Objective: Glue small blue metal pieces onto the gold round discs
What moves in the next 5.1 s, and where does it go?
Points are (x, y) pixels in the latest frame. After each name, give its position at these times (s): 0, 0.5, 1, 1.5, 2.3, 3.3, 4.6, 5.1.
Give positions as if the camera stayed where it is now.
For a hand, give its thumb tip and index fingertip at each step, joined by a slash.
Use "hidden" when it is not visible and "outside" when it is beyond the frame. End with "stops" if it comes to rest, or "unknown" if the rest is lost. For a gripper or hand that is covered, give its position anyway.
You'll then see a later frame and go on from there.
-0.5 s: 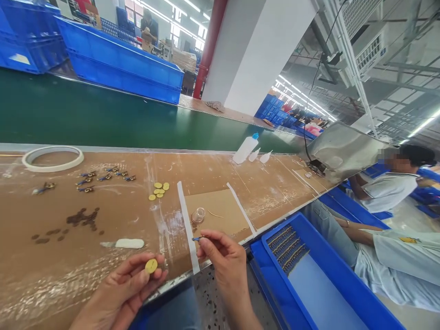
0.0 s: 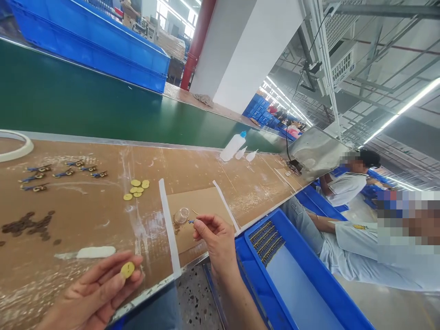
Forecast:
gold round disc: (128, 270) (134, 260) (133, 263) (132, 266) (133, 267) hidden (114, 270) (113, 272)
small blue metal piece: (191, 222) (189, 213) (188, 212) (188, 212) (187, 211) (125, 263) (118, 271) (118, 273)
right hand: (195, 220)/(196, 218) (192, 210)/(193, 210) (192, 210)/(191, 211) (190, 210)/(190, 211) (190, 211)/(188, 212) (133, 254)/(138, 257) (120, 270)/(128, 270) (118, 274)/(123, 275)

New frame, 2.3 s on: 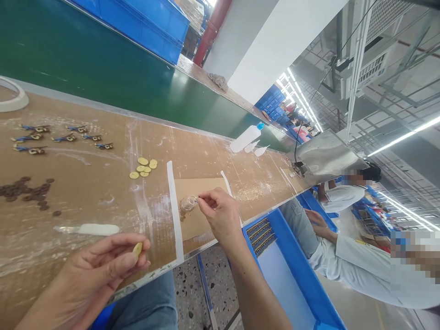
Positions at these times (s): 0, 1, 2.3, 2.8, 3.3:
gold round disc: (137, 249) hidden (120, 255) (119, 257) (120, 261)
small blue metal piece: (196, 199) (134, 250) (126, 257) (125, 258) (125, 261)
right hand: (199, 199)/(197, 200) (144, 243)/(147, 244) (128, 257)/(136, 257) (125, 260)/(130, 262) (126, 263)/(130, 263)

